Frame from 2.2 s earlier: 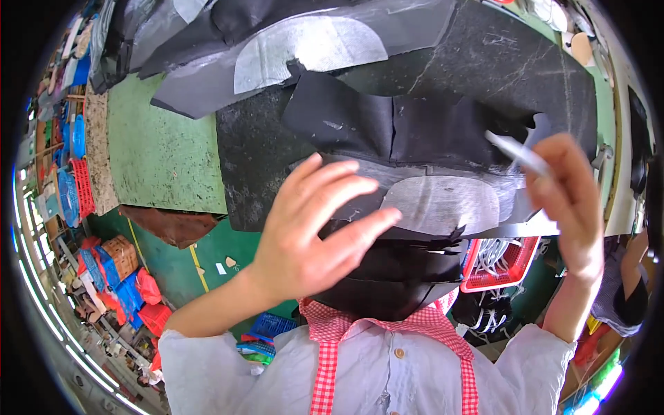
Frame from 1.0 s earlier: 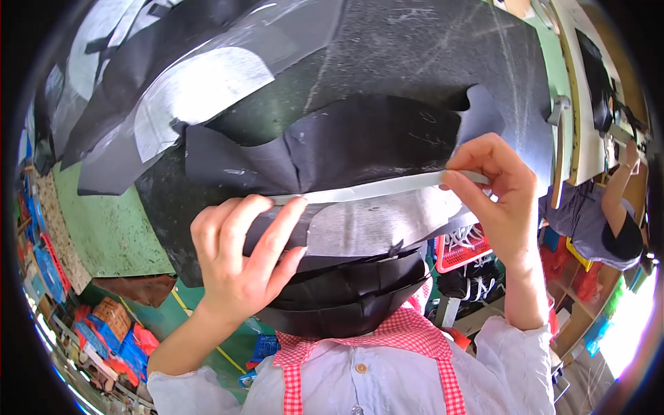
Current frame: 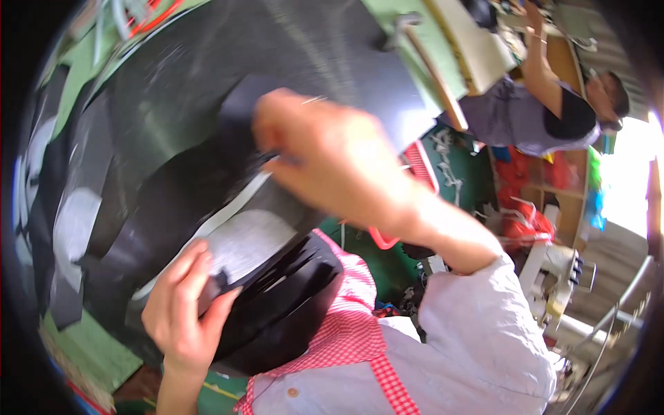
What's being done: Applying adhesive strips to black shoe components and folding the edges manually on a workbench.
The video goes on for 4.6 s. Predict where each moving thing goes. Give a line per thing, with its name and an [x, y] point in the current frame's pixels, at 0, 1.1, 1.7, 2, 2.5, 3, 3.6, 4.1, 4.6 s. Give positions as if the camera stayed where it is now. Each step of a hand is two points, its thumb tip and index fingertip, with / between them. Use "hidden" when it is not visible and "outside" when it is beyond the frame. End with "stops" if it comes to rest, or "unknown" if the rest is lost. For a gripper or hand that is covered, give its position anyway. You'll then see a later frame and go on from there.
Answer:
black shoe upper with grey lining: [213, 213] [190, 233] [201, 251] [208, 253] [218, 233] [222, 244] [220, 237] [217, 224] [218, 236]
white adhesive strip: [220, 218] hidden hidden hidden hidden hidden hidden [267, 173] hidden
left hand: [229, 285]/[208, 264] [170, 239]/[157, 226] [179, 248]/[178, 228] [183, 288]/[182, 245] [143, 289]/[122, 240] [123, 295]/[133, 277] [265, 329]/[222, 261] [241, 187]/[234, 174] [251, 224]/[260, 185]
right hand: [272, 166]/[269, 140] [207, 213]/[210, 209] [211, 247]/[208, 226] [253, 262]/[233, 232] [207, 269]/[162, 245] [218, 282]/[170, 275] [298, 212]/[217, 211] [306, 143]/[297, 123] [330, 156]/[300, 146]

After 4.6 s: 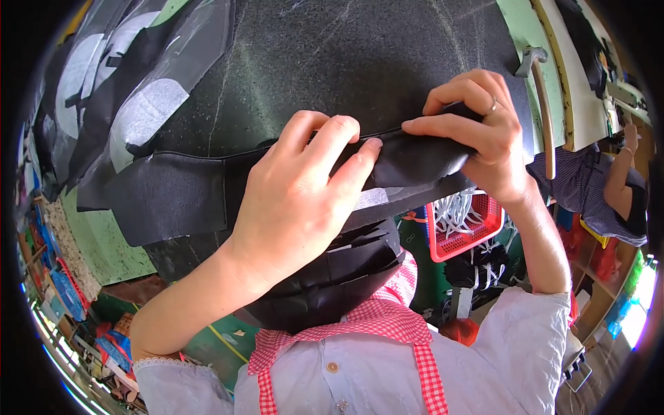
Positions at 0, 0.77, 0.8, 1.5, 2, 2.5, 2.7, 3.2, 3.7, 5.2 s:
black shoe upper with grey lining: [296, 182] [290, 185] [290, 184] [309, 185] [297, 300] stops
black shoe upper with grey lining: [140, 93] [140, 93] [140, 93] [140, 93] [140, 93] [116, 65] [79, 99] [268, 167] [299, 159] [299, 159]
white adhesive strip: hidden hidden hidden hidden hidden [222, 10] outside outside [343, 3] [289, 217]
left hand: [344, 181]/[373, 146] [344, 200]/[370, 159] [343, 201]/[367, 160] [298, 240]/[292, 219] [252, 244]/[254, 222] [93, 131]/[92, 109] [75, 196]/[70, 168] [298, 227]/[312, 204] [240, 245]/[251, 224] [259, 246]/[254, 237]
right hand: [441, 147]/[421, 126] [458, 164]/[430, 138] [431, 188]/[403, 157] [362, 222]/[328, 206] outside outside outside outside [358, 27]/[354, 10] [279, 214]/[275, 202]

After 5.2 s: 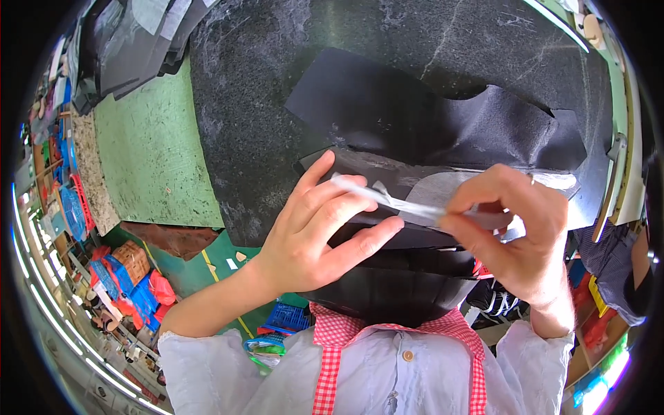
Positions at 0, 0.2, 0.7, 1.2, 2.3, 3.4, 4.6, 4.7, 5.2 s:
black shoe upper with grey lining: [436, 156] [436, 156] [436, 156] [436, 156] [480, 163] [452, 171] [448, 156] [444, 167] [475, 190]
white adhesive strip: [431, 213] [442, 176] [451, 174] [472, 170] [484, 170] hidden [405, 140] [395, 139] hidden
left hand: [376, 231]/[387, 223] [373, 232]/[392, 224] [376, 226]/[396, 181] [406, 225]/[430, 168] [447, 184]/[507, 145] [342, 149]/[385, 89] [339, 121]/[357, 93] [349, 109]/[376, 21] [304, 139]/[331, 127]
right hand: [450, 214]/[462, 204] [458, 189]/[469, 182] [462, 175]/[489, 161] [522, 178]/[530, 168] [508, 164]/[539, 82] [455, 185]/[437, 142] [459, 168]/[447, 142] [449, 182]/[438, 139] [427, 222]/[402, 181]

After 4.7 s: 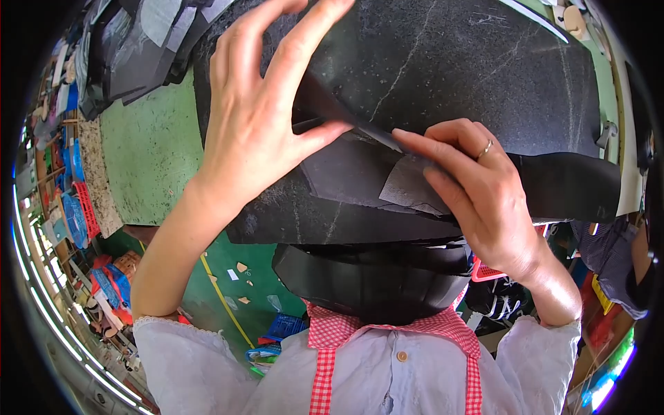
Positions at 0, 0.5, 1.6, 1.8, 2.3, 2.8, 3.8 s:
black shoe upper with grey lining: [431, 166] [462, 186] [455, 169] [445, 166] [443, 170] [441, 171] [416, 185]
white adhesive strip: [379, 138] hidden [528, 167] [529, 167] [519, 166] [523, 165] hidden
left hand: [336, 113]/[353, 31] [295, 140]/[320, 129] [502, 154]/[494, 141] [500, 153]/[492, 138] [495, 159]/[493, 140] [494, 160]/[493, 141] [466, 209]/[494, 182]
right hand: [433, 177]/[418, 136] [413, 217]/[387, 177] [561, 149]/[573, 126] [554, 174]/[570, 171] [536, 176]/[548, 171] [542, 171]/[553, 170] [526, 220]/[522, 186]

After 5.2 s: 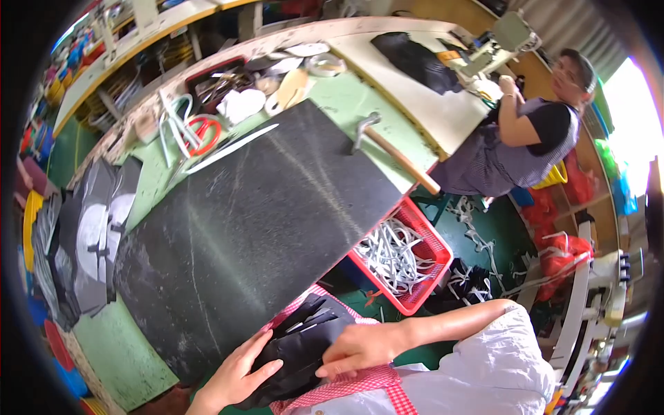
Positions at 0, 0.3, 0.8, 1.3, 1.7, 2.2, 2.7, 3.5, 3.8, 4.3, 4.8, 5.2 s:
white adhesive strip: [232, 147] [232, 147] [232, 147] [232, 147] [232, 147] [232, 147] [232, 147] [234, 148] [300, 174] [331, 128] [330, 185] [436, 119]
stack of folded black shoe uppers: [301, 348] [301, 347] [301, 355] [277, 365] [353, 227] [413, 109] [405, 105] stops
black shoe upper with grey lining: hidden hidden hidden hidden hidden [83, 247] [61, 217] [80, 208] [120, 229] stops
left hand: [283, 367]/[268, 331] [280, 359]/[271, 332] [296, 391]/[280, 341] [241, 407]/[229, 329] [373, 299]/[279, 202] [171, 204]/[164, 176] [62, 249]/[45, 232] [92, 243]/[67, 219] [136, 239]/[138, 216] [485, 366]/[513, 367] [261, 176]/[270, 182] [250, 177]/[256, 182]
right hand: [318, 373]/[346, 379] [323, 364]/[338, 383] [325, 359]/[324, 377] [330, 414]/[316, 323] [375, 325]/[386, 206] [426, 105]/[425, 83] [418, 84]/[418, 69] [238, 151]/[237, 144] [295, 180]/[297, 175] [337, 134]/[340, 127] [322, 179]/[324, 186] [441, 110]/[433, 114]

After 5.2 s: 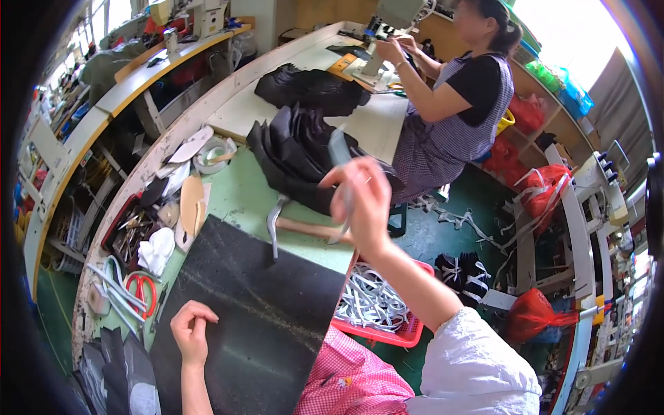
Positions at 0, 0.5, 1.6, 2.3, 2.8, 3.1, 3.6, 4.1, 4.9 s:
white adhesive strip: [345, 182] [399, 119] [234, 316] [260, 325] [262, 344] [247, 374] outside [253, 413] [258, 403]
black shoe upper with grey lining: [130, 384] [130, 384] [138, 396] [125, 372] [130, 388] [248, 404] stops
left hand: [205, 314]/[212, 319] [206, 312]/[213, 317] outside/[132, 413] [125, 401]/[118, 389] unknown
right hand: [346, 172]/[340, 179] [421, 84]/[402, 90] [239, 317]/[243, 316] [253, 330]/[251, 326] [254, 345]/[248, 341] [252, 394]/[252, 376] outside outside [264, 385]/[257, 378]

